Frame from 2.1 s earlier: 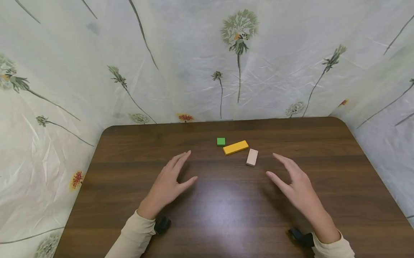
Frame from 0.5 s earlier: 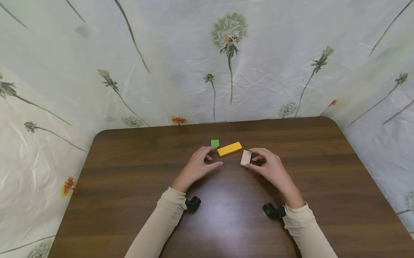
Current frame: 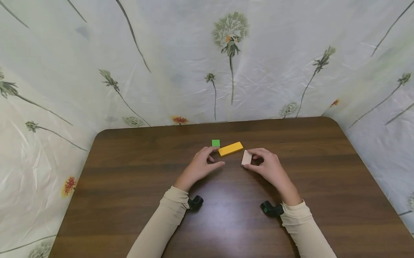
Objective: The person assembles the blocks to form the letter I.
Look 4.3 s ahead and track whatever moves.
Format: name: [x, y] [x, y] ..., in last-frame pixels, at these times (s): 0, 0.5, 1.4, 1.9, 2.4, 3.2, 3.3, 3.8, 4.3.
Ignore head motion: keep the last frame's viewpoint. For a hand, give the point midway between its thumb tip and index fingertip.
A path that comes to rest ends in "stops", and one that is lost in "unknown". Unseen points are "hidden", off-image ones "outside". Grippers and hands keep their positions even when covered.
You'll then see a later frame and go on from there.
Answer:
long yellow block: [231, 149] [231, 149] [235, 154] [235, 153] [235, 154] [235, 155] [235, 156] [234, 156] [229, 159]
left hand: [230, 154] [230, 154] [237, 158] [244, 152] [245, 153] [245, 155] [245, 155] [244, 156] [239, 158]

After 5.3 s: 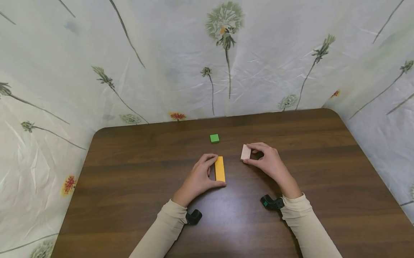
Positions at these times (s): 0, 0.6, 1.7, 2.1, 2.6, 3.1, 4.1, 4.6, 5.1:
plain wooden block: [246, 152] [246, 152] [246, 152] [246, 152] [246, 152] [245, 152] [235, 167] [228, 183] [223, 193]
right hand: [252, 152] [251, 152] [252, 152] [252, 152] [252, 152] [252, 152] [241, 167] [235, 182] [231, 191]

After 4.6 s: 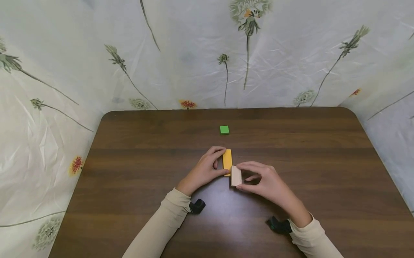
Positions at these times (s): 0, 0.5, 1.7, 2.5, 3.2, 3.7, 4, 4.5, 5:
plain wooden block: [236, 176] [231, 186] [229, 191] stops
right hand: [243, 176] [239, 184] [236, 190] stops

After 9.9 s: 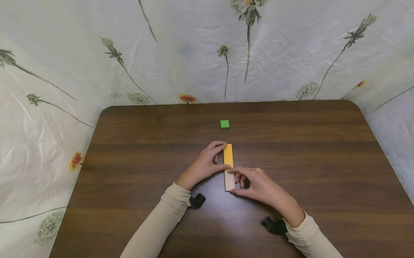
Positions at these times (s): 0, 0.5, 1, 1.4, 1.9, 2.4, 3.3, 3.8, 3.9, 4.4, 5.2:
right hand: [237, 181] [237, 181] [236, 181] [237, 180] [238, 184] [239, 183] [244, 155] [240, 137] [239, 135] [236, 126] [234, 123]

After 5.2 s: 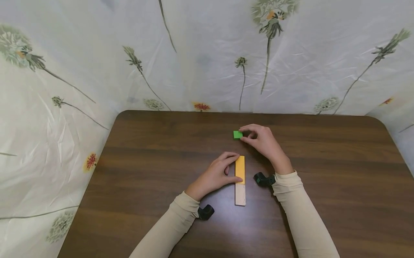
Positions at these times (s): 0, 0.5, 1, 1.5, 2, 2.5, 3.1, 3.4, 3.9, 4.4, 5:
small green block: [237, 135] [238, 135] [237, 137] [238, 142] [239, 147] stops
right hand: [247, 135] [247, 136] [247, 137] [248, 142] [249, 147] stops

